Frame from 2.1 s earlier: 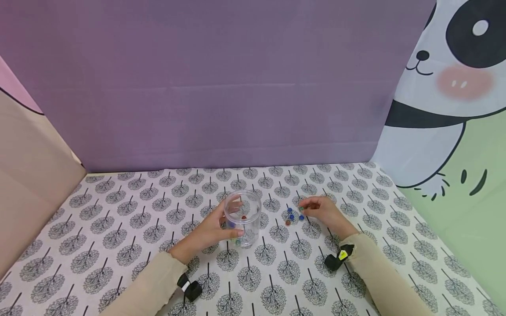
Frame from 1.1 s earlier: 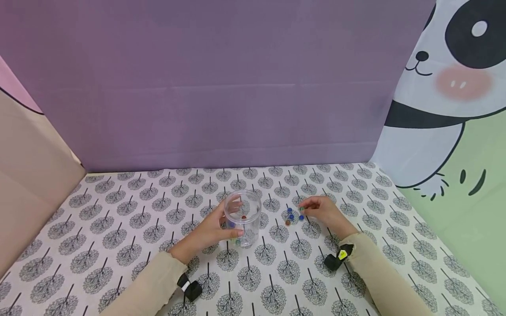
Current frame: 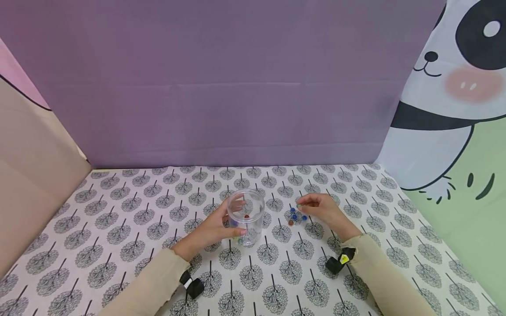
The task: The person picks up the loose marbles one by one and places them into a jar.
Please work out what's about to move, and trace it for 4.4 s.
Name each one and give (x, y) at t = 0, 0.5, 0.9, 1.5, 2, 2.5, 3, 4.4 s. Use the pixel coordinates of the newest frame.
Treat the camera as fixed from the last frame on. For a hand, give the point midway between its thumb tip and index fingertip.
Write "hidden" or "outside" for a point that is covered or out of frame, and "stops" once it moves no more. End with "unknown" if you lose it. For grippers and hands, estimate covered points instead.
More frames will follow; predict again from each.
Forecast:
clear greenish marble: (300, 206) (295, 202) (294, 201) (289, 200) (286, 198) (282, 197) (279, 197) (266, 196)
right hand: (290, 205) (287, 202) (286, 201) (281, 199) (278, 197) (274, 198) (271, 197) (259, 197)

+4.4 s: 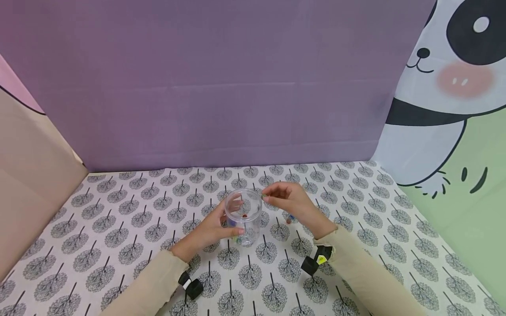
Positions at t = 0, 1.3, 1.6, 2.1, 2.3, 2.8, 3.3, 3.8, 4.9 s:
right hand: (256, 197) (250, 198) (250, 198) (249, 198) (249, 199) (250, 199) (254, 199) (260, 201) (274, 206)

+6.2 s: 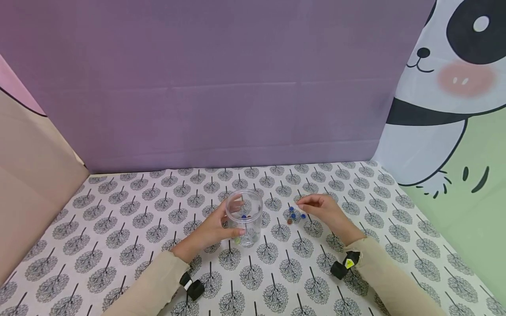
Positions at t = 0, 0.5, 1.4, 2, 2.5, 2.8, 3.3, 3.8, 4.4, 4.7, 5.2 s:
right hand: (290, 204) (291, 206) (293, 210) (294, 215) (294, 216) (294, 217) (294, 217) (294, 216) (293, 214) stops

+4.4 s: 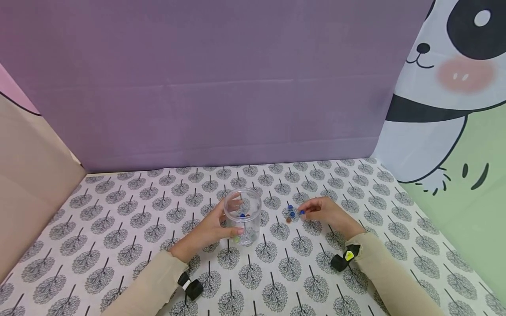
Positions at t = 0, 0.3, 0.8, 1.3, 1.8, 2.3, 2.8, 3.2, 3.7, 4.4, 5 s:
dark blue marble: (302, 212) (302, 212) (301, 209) (299, 207) (294, 204) (289, 203) (287, 202) (284, 202) (280, 199) (274, 199) (268, 200)
right hand: (292, 213) (293, 212) (292, 209) (290, 206) (286, 205) (280, 203) (278, 202) (275, 202) (271, 200) (266, 200) (260, 200)

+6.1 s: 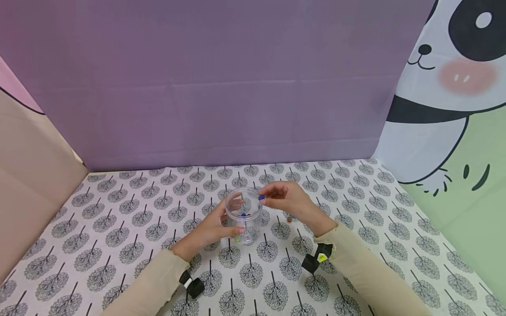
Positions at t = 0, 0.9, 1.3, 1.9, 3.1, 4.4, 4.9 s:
right hand: (254, 198) (250, 199) (248, 199) (249, 199) (255, 198) (275, 205) (278, 206)

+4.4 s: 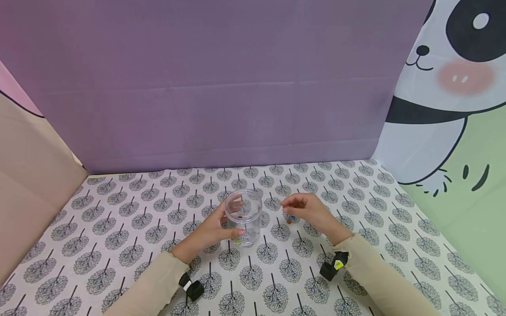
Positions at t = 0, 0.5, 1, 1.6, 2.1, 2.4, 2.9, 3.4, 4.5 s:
right hand: (275, 206) (278, 207) (280, 209) (283, 211) (284, 213) (284, 215) (284, 216) (284, 216) (281, 213)

